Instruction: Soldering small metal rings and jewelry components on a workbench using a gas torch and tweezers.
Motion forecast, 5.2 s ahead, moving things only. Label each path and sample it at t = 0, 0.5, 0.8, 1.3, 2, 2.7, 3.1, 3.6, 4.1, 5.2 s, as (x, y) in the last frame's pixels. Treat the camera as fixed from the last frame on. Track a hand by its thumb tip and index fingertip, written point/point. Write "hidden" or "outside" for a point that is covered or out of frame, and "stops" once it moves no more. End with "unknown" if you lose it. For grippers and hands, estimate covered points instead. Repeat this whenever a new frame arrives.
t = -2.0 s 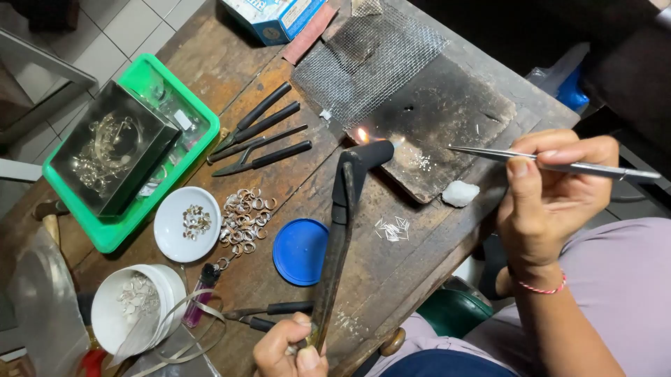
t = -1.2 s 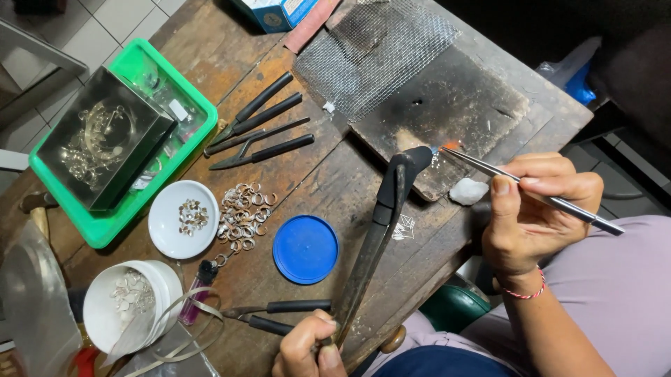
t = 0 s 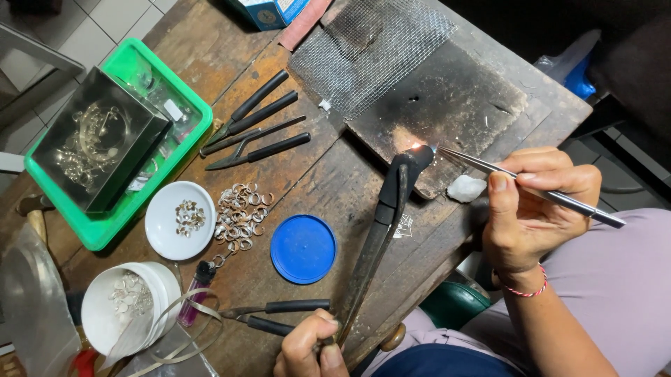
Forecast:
black gas torch: (377, 239) (379, 239) (379, 237) (376, 238) (375, 234) (328, 221) (333, 226) (342, 223) (348, 227) (354, 232)
steel tweezers: (532, 185) (533, 186) (534, 186) (535, 186) (535, 184) (603, 141) (602, 141) (584, 156) (598, 148) (525, 259)
left hand: (325, 341)/(327, 323) (327, 340)/(328, 323) (328, 341)/(329, 321) (327, 339)/(328, 323) (324, 338)/(327, 321) (317, 347)/(295, 325) (311, 345)/(299, 326) (314, 346)/(303, 324) (318, 341)/(307, 320) (315, 366)/(305, 330)
right hand: (503, 169)/(531, 182) (503, 170)/(530, 182) (504, 169)/(531, 181) (504, 168)/(531, 180) (506, 167)/(535, 179) (566, 120)/(604, 132) (561, 124)/(598, 132) (535, 133)/(562, 148) (578, 139)/(588, 135) (488, 254)/(521, 259)

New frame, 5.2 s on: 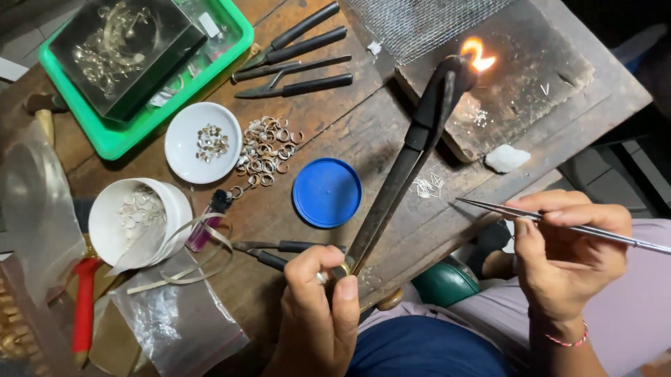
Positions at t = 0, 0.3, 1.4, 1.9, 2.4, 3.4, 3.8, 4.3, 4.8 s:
black gas torch: (404, 168) (412, 166) (413, 168) (386, 170) (399, 182) (420, 186) (421, 186) (388, 177) (396, 180)
steel tweezers: (563, 223) (541, 216) (525, 195) (658, 139) (602, 156) (606, 155) (609, 154) (651, 151) (635, 154)
tiny silver pin: hidden hidden hidden hidden (511, 99) (511, 101) (515, 97) (540, 124) (517, 144)
left hand: (346, 286)/(336, 255) (353, 280)/(343, 253) (354, 284)/(344, 256) (345, 277)/(331, 254) (347, 281)/(343, 262) (358, 278)/(353, 265) (356, 280)/(353, 267) (340, 278)/(331, 260) (347, 276)/(335, 260)
right hand: (525, 215)/(559, 222) (502, 206)/(531, 212) (508, 199)/(499, 198) (620, 123)/(658, 138) (574, 139)/(602, 153) (577, 139)/(611, 152) (580, 136)/(612, 149) (628, 144)/(658, 148) (598, 151)/(633, 153)

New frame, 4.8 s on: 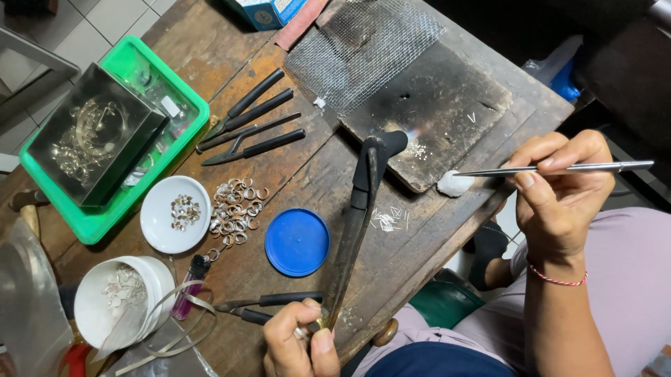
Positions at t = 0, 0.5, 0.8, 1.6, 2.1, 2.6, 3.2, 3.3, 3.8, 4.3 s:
black gas torch: (354, 223) (353, 229) (362, 232) (364, 231) (371, 231) (359, 230) (366, 227) (365, 227) (357, 225) (330, 226)
steel tweezers: (553, 170) (548, 171) (521, 178) (516, 180) (515, 179) (518, 177) (518, 175) (518, 174) (520, 175) (588, 152)
tiny silver pin: (453, 174) (453, 151) (435, 140) (431, 142) (429, 142) (433, 138) (431, 136) (431, 134) (432, 135) (485, 115)
left hand: (320, 328)/(310, 311) (310, 335)/(308, 321) (314, 334)/(313, 321) (313, 342)/(313, 325) (318, 341)/(319, 325) (313, 340)/(310, 326) (319, 334)/(315, 321) (321, 335)/(317, 319) (320, 336)/(309, 321) (310, 343)/(290, 326)
right hand: (521, 171)/(552, 168) (521, 165)/(550, 168) (493, 165)/(522, 175) (493, 167)/(516, 177) (491, 167)/(517, 175) (493, 165)/(519, 173) (492, 163)/(520, 172) (494, 163)/(519, 171) (494, 164)/(522, 172) (559, 135)/(589, 146)

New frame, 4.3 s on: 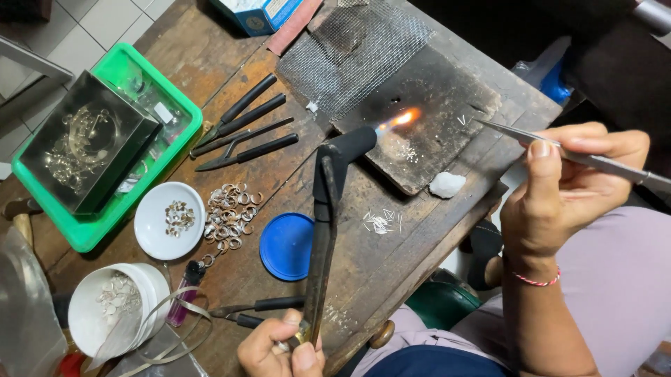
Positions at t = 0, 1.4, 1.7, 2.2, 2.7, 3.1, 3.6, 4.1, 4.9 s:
black gas torch: (324, 228) (343, 226) (346, 226) (349, 227) (349, 223) (345, 223) (343, 223) (364, 227) (351, 227)
steel tweezers: (574, 153) (492, 225) (485, 229) (445, 226) (446, 222) (443, 232) (535, 142) (515, 165) (517, 166)
tiny silver pin: hidden hidden hidden hidden hidden hidden (443, 127) (421, 136) (424, 137)
left hand: (305, 346)/(286, 330) (305, 345)/(298, 325) (307, 347)/(299, 324) (308, 348)/(303, 328) (308, 348)/(302, 322) (310, 344)/(302, 321) (312, 344)/(302, 323) (318, 336)/(316, 319) (314, 337)/(308, 322)
right hand: (545, 137)/(574, 147) (454, 224)/(478, 220) (457, 230)/(466, 231) (424, 231)/(424, 231) (427, 226)/(430, 229) (455, 233)/(435, 241) (519, 133)/(551, 144) (485, 155)/(514, 163) (484, 155)/(516, 163)

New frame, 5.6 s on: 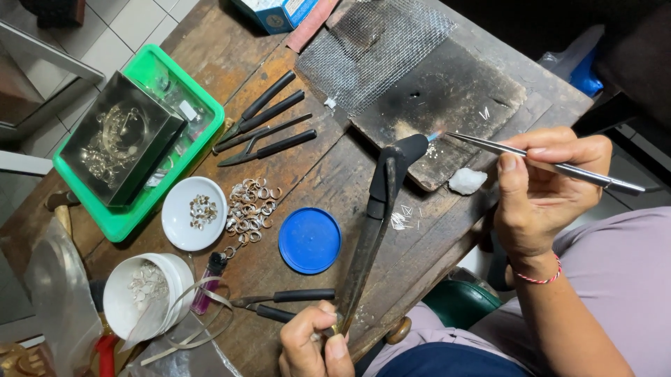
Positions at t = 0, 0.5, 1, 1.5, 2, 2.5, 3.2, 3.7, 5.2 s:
black gas torch: (373, 226) (370, 228) (364, 229) (357, 236) (376, 236) (373, 236) (374, 233) (375, 230) (361, 224)
steel tweezers: (545, 162) (578, 159) (572, 165) (552, 172) (522, 181) (520, 181) (522, 177) (525, 176) (557, 187)
tiny silver pin: (446, 132) (472, 151) (466, 170) (455, 137) (439, 140) (434, 140) (438, 136) (439, 135) (489, 110)
left hand: (332, 334)/(327, 319) (332, 330)/(322, 315) (330, 331)/(318, 317) (326, 340)/(312, 331) (325, 341)/(324, 324) (327, 335)/(322, 324) (330, 331)/(326, 317) (331, 328)/(329, 318) (326, 339)/(314, 323)
right hand: (511, 149)/(542, 158) (547, 159)/(578, 156) (536, 169)/(565, 165) (529, 165)/(559, 172) (496, 169)/(520, 176) (493, 167)/(517, 176) (497, 163)/(520, 172) (498, 160)/(522, 171) (521, 193)/(553, 177)

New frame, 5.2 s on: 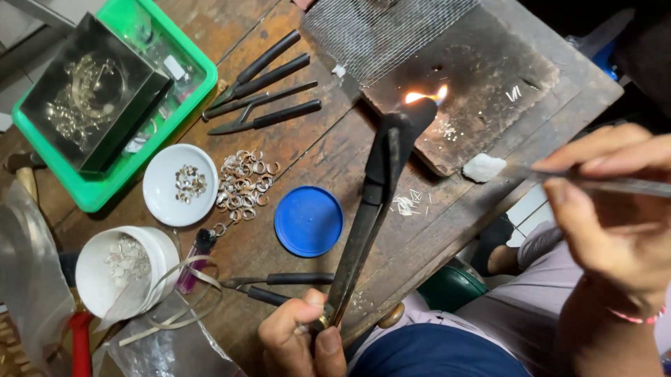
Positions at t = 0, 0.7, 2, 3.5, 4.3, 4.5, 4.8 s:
black gas torch: (370, 207) (376, 210) (368, 208) (373, 210) (357, 218) (372, 220) (376, 220)
steel tweezers: (598, 181) (523, 211) (575, 159) (614, 152) (595, 168) (556, 173) (549, 172)
tiny silver pin: hidden hidden (475, 112) (493, 152) (486, 135) (465, 118) (459, 120)
right hand: (554, 185)/(595, 170) (478, 213)/(498, 201) (543, 142)/(583, 155) (576, 153)/(622, 148) (565, 158)/(604, 168) (531, 157)/(564, 171) (524, 157)/(559, 170)

